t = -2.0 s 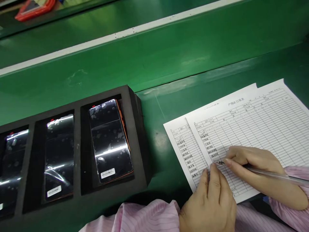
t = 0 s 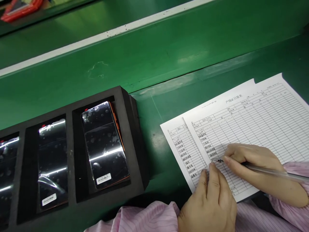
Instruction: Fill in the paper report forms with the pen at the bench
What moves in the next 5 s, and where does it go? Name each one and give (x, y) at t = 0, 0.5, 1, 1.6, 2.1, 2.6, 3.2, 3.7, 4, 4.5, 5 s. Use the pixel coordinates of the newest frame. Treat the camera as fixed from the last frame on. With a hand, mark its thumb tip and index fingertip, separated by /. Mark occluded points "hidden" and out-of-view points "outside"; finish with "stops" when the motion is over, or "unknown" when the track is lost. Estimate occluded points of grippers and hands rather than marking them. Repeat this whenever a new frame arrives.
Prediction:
right hand: (224, 156)/(241, 171) (225, 156)/(243, 172) (225, 156)/(242, 171) (226, 155)/(243, 171) (226, 156)/(246, 172) (226, 155)/(246, 171) (227, 154)/(245, 172) (228, 153)/(245, 171) (228, 153)/(245, 170) (227, 155)/(246, 171) (228, 152)/(246, 168)

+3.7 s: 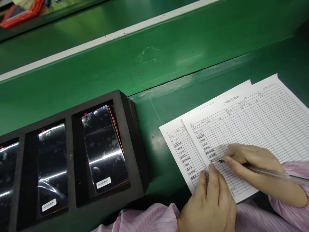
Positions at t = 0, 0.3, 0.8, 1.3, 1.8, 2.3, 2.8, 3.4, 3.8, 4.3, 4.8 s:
clear pen with black grip: (264, 171) (264, 171) (263, 172) (266, 169) (266, 169) (266, 169) (266, 169) (266, 169) (267, 169) (266, 164) (264, 169)
left hand: (231, 200)/(220, 183) (231, 199)/(220, 182) (231, 199)/(220, 182) (232, 198)/(220, 183) (230, 198)/(220, 182) (231, 199)/(220, 182) (231, 198)/(220, 183) (231, 198)/(220, 183) (232, 199)/(220, 183) (231, 206)/(225, 179) (232, 212)/(222, 182)
right hand: (226, 154)/(243, 172) (227, 154)/(243, 171) (225, 156)/(245, 172) (226, 153)/(244, 169) (228, 153)/(247, 169) (227, 154)/(246, 169) (226, 153)/(245, 168) (229, 153)/(249, 169) (228, 155)/(249, 170) (243, 157)/(259, 167) (244, 171)/(239, 153)

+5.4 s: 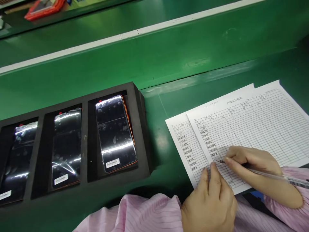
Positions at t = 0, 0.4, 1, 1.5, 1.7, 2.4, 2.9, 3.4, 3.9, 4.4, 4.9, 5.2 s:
clear pen with black grip: (264, 173) (262, 173) (263, 171) (264, 171) (264, 171) (253, 167) (263, 170) (265, 170) (264, 170) (263, 170) (263, 170) (266, 169)
right hand: (226, 156)/(242, 173) (225, 155)/(240, 171) (225, 153)/(242, 170) (227, 153)/(242, 170) (227, 154)/(244, 170) (225, 149)/(241, 173) (228, 154)/(245, 171) (229, 152)/(246, 169) (227, 153)/(244, 169) (229, 154)/(248, 171) (227, 151)/(246, 167) (232, 152)/(249, 168)

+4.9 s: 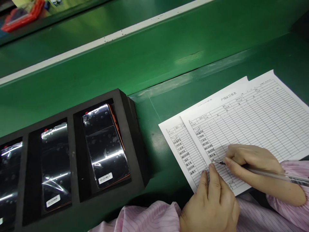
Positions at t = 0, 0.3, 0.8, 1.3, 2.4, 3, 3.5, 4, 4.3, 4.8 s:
clear pen with black grip: (264, 173) (266, 172) (266, 171) (265, 172) (266, 170) (267, 170) (265, 169) (267, 167) stops

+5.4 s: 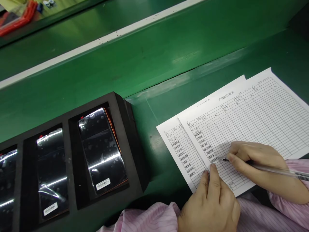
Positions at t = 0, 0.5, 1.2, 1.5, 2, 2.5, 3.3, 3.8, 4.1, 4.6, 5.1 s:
clear pen with black grip: (267, 168) (266, 168) (262, 173) (265, 177) (280, 187) (267, 179) (261, 177) stops
left hand: (236, 201)/(223, 186) (236, 200)/(223, 186) (235, 211)/(226, 182) (236, 214)/(229, 184) (233, 210)/(225, 180) (235, 205)/(226, 182) (232, 201)/(223, 180) (232, 201)/(224, 177) stops
right hand: (228, 154)/(248, 171) (228, 156)/(248, 171) (238, 174)/(243, 161) (233, 166)/(239, 160) (240, 173)/(241, 166) (220, 160)/(239, 177) (219, 160)/(236, 176) stops

